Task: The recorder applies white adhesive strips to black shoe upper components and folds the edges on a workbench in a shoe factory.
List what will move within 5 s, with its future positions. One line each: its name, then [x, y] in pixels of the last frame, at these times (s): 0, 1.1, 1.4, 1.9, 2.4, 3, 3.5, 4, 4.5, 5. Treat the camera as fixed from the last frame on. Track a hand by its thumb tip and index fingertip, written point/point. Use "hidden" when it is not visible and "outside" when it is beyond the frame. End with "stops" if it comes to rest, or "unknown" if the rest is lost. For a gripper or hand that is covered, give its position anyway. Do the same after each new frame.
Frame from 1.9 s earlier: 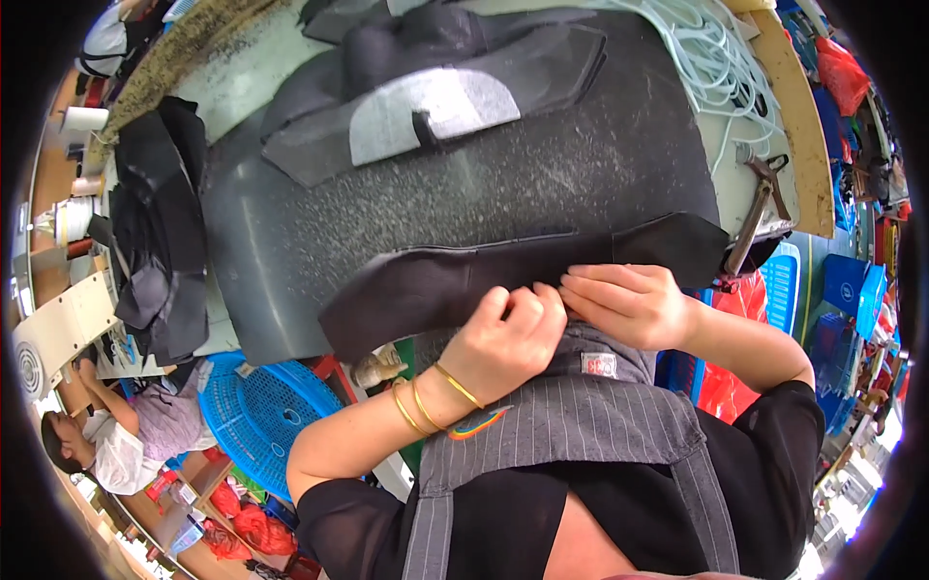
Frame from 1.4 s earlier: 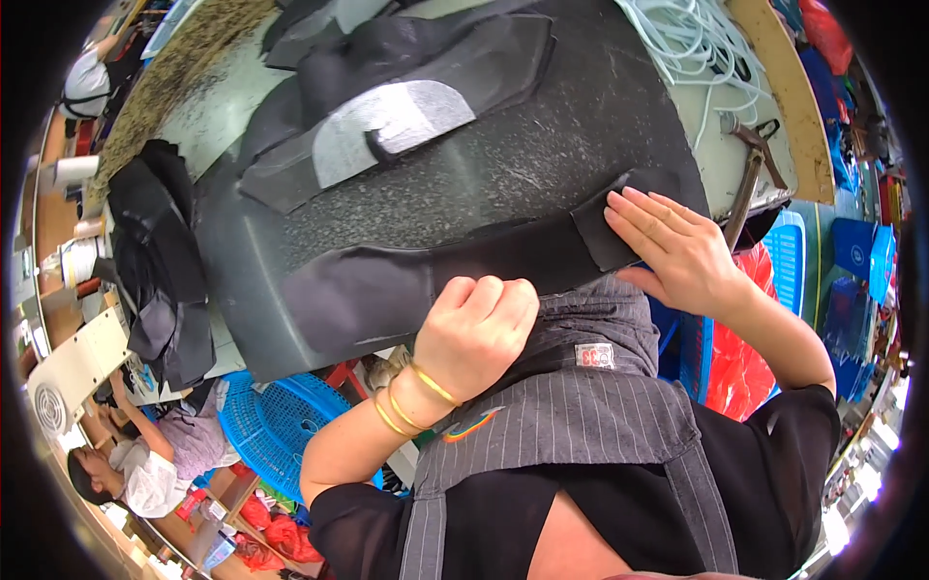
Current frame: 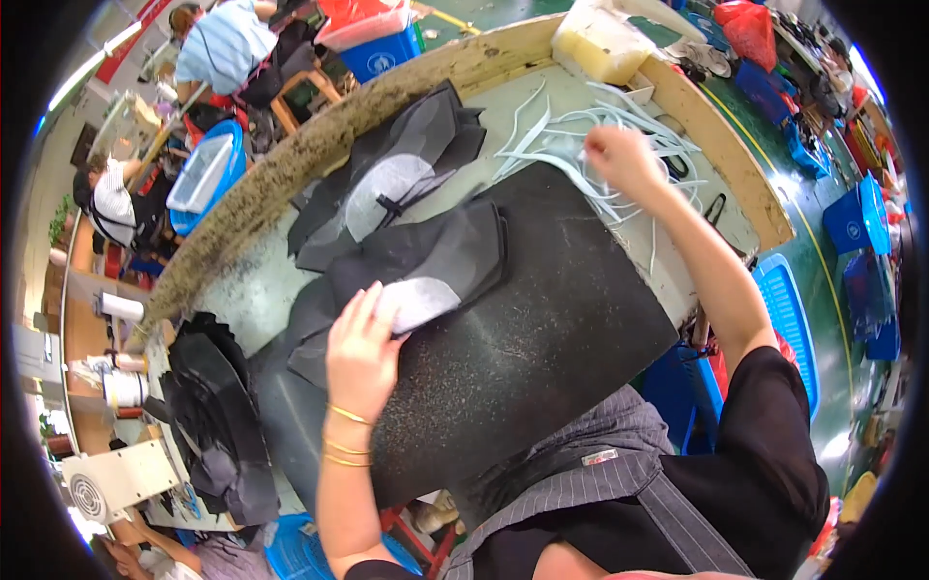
black shoe upper: [406, 281] [498, 413] [489, 413] [467, 424] [476, 412] [479, 413] [473, 400] [484, 402] [495, 420] [492, 419]
white adhesive strip: [584, 154] [511, 452] [500, 451] [483, 422] [488, 412] [489, 413] [486, 401] hidden hidden hidden
left hand: [396, 341]/[392, 298] [491, 484]/[459, 465] [490, 486]/[449, 465] [514, 488]/[461, 446] [524, 467]/[496, 427] [578, 449]/[536, 396] [541, 428]/[526, 383] [455, 403]/[452, 376] [474, 441]/[474, 416] [496, 461]/[499, 441]
right hand: [589, 159]/[593, 152] [464, 457]/[462, 451] [453, 451]/[455, 446] [505, 418]/[495, 413] [539, 394]/[530, 386] [561, 358]/[565, 347] [545, 335]/[550, 296] [532, 418]/[525, 411] [542, 425]/[511, 409] [546, 428]/[518, 422]

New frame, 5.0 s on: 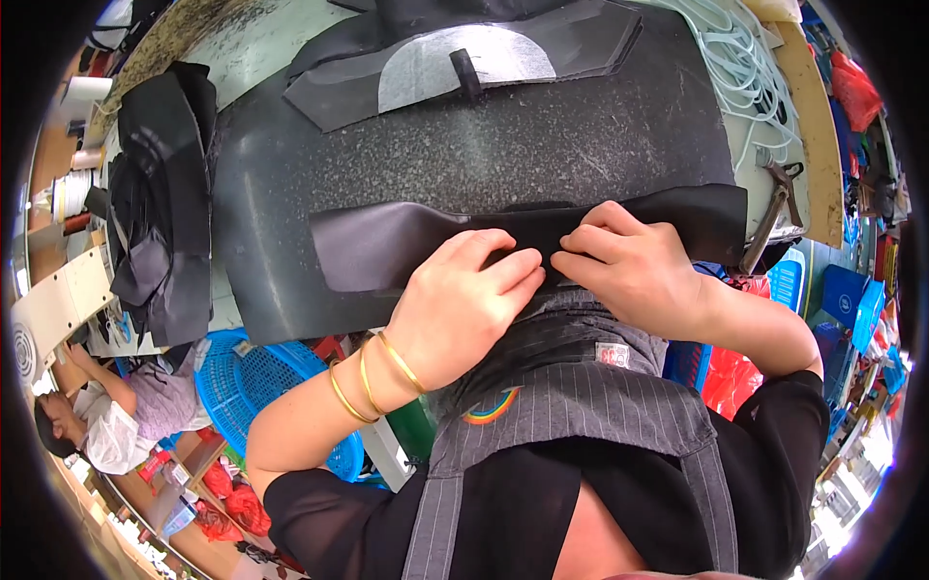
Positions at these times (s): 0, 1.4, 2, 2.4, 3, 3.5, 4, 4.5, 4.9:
black shoe upper: [534, 244] [553, 255] [554, 258] [558, 261] [577, 258] [573, 259] [563, 227] [550, 234] [552, 249]
left hand: [517, 303]/[532, 276] [599, 283]/[603, 235] [637, 229]/[617, 213] [627, 202]/[620, 182] [633, 262]/[645, 214] [645, 263]/[660, 213] [513, 306]/[529, 262] [416, 254]/[412, 212] [403, 252]/[420, 224]
right hand: [590, 280]/[563, 260] [687, 220]/[687, 177] [652, 186]/[661, 163] [628, 247]/[633, 206] [657, 175]/[673, 149] [664, 242]/[670, 188] [531, 332]/[517, 240] [506, 285]/[495, 258] [497, 282]/[457, 226]

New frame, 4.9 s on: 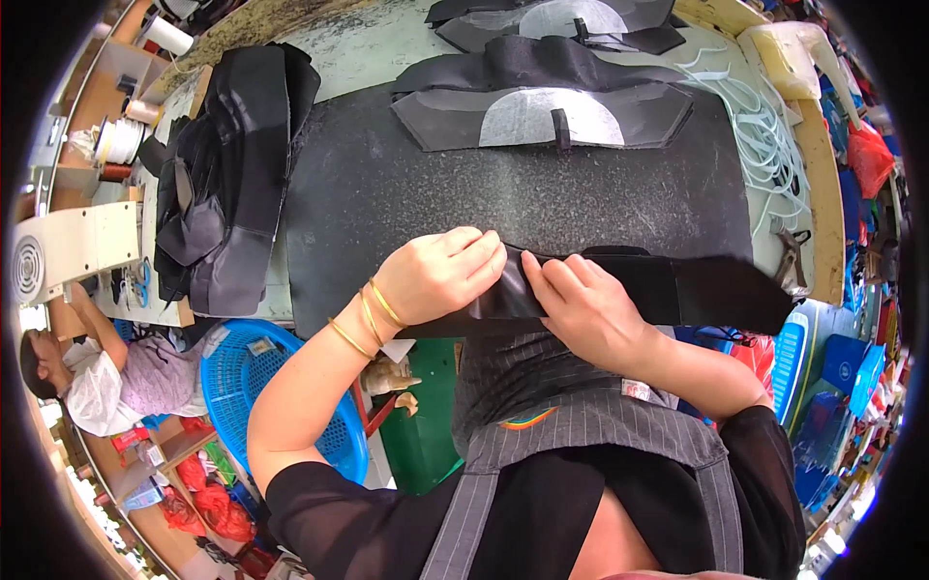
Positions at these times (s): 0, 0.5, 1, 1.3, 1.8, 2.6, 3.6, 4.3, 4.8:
black shoe upper: [610, 286] [593, 286] [593, 285] [591, 280] [609, 289] [436, 196] [287, 162] stops
black shoe upper: [549, 93] [549, 93] [549, 93] [549, 93] [549, 93] [549, 93] [603, 139] [600, 271] [596, 276]
white adhesive strip: hidden hidden hidden hidden hidden hidden [833, 191] [609, 318] [590, 326]
left hand: [475, 273]/[498, 250] [463, 264]/[488, 239] [455, 260]/[479, 237] [450, 299]/[470, 269] [542, 366]/[570, 307] [468, 250]/[469, 243] [569, 198]/[585, 190] [531, 354]/[537, 312] [536, 355]/[517, 312]
right hand: [551, 314]/[529, 257] [531, 314]/[513, 254] [518, 326]/[495, 251] [528, 314]/[508, 254] [611, 335]/[600, 313] [749, 208]/[747, 200] [823, 158]/[818, 151] [563, 304]/[561, 296] [541, 304]/[544, 297]

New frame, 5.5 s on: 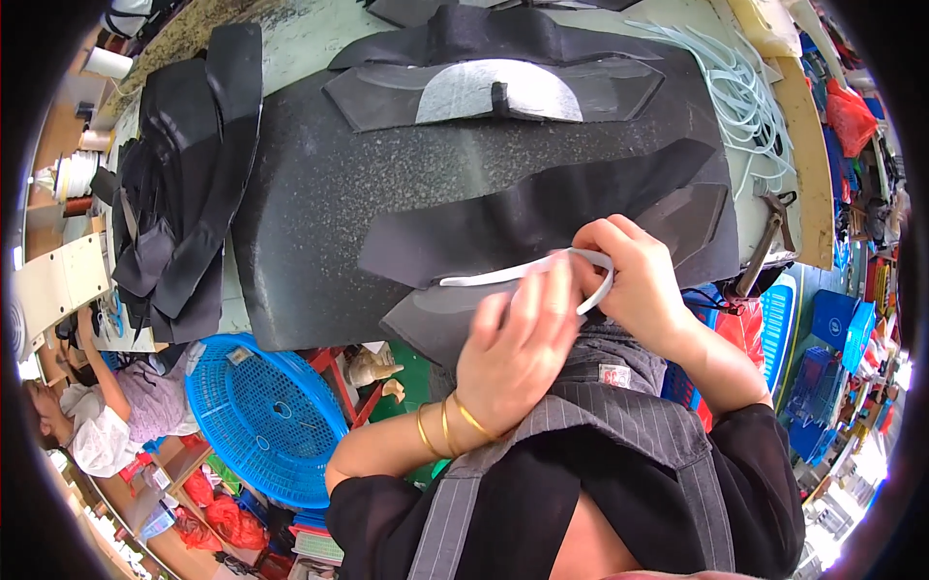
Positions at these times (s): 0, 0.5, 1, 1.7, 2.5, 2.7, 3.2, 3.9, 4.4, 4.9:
black shoe upper: [537, 254] [534, 252] [539, 255] [559, 229] [560, 273] [557, 268] [556, 276] [544, 283] [542, 282] [568, 293]
white adhesive strip: [552, 261] [553, 256] [552, 259] [566, 244] hidden hidden hidden hidden hidden hidden
left hand: [555, 323]/[545, 274] [592, 334]/[593, 253] [611, 323]/[618, 259] [538, 219]/[585, 147] [524, 300]/[537, 263] [538, 321]/[551, 290] [585, 326]/[580, 288] [643, 277]/[638, 257] [639, 256]/[647, 232] [653, 298]/[665, 252]
right hand: [580, 256]/[581, 245] [627, 236]/[632, 223] [649, 215]/[657, 205] [597, 248]/[601, 233] [606, 308]/[585, 274] [601, 307]/[584, 282] [614, 324]/[604, 291] [664, 233]/[673, 215] [644, 276]/[648, 245] [669, 217]/[687, 190]

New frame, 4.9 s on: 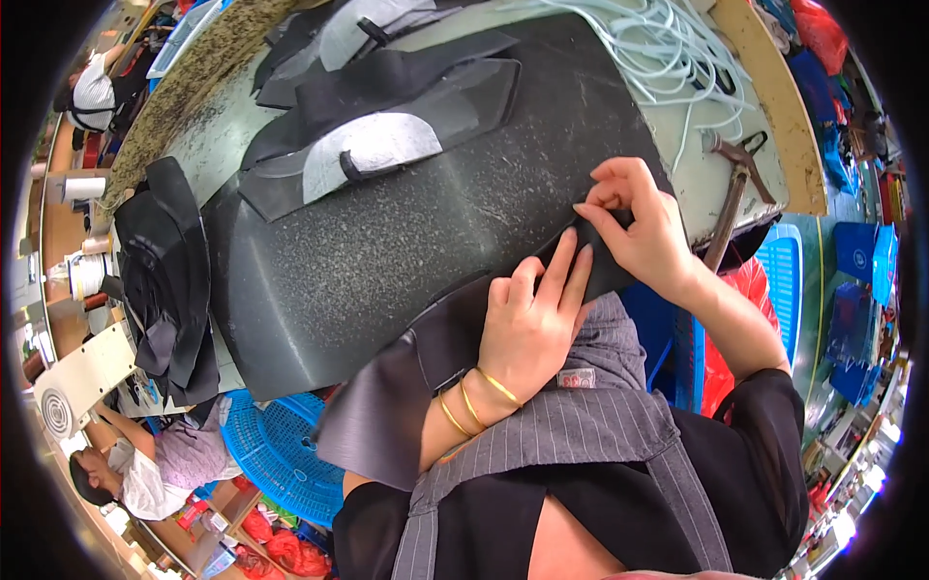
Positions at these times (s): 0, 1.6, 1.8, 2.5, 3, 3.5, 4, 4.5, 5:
black shoe upper: [472, 322] [501, 287] [497, 288] [498, 284] [481, 284] [189, 281] stops
black shoe upper: [367, 119] [367, 119] [367, 119] [367, 119] [367, 119] [367, 119] [354, 143] [445, 280] [452, 289]
white adhesive strip: hidden hidden hidden hidden hidden hidden [738, 101] [482, 348] [431, 356]
left hand: [582, 304]/[582, 252] [344, 329]/[345, 306] [336, 327]/[338, 303] [344, 364]/[333, 336] [433, 369]/[425, 339] [282, 262]/[252, 226] [351, 209]/[345, 181] [474, 371]/[434, 334] [425, 379]/[378, 352]
right hand: [580, 211]/[593, 175] [418, 341]/[379, 305] [410, 348]/[364, 309] [411, 358]/[373, 316] [472, 350]/[451, 343] [619, 20]/[623, 11] [737, 96]/[720, 76] [426, 323]/[417, 322] [379, 336]/[380, 330]

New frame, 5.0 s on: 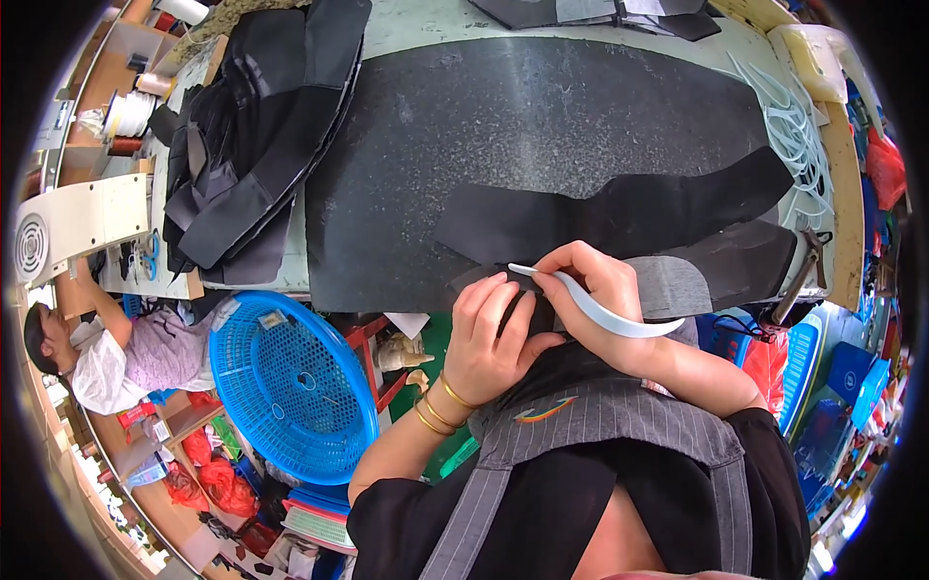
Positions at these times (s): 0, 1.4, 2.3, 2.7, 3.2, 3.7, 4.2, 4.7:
black shoe upper: [617, 258] [592, 254] [616, 237] [616, 263] [605, 280] [609, 263] [587, 282] [579, 288]
white adhesive strip: [595, 312] [610, 263] [643, 255] hidden hidden hidden hidden hidden
left hand: [557, 338]/[530, 293] [681, 354]/[659, 267] [617, 268]/[658, 202] [583, 255]/[576, 255] [576, 293]/[593, 268] [594, 321]/[606, 293] [647, 314]/[671, 274] [688, 265]/[673, 255]
right hand: [542, 275]/[546, 269] [673, 251]/[687, 237] [650, 245]/[659, 195] [652, 286]/[650, 256] [642, 317]/[632, 277] [636, 337]/[629, 311] [733, 270]/[738, 231] [705, 257]/[713, 238]

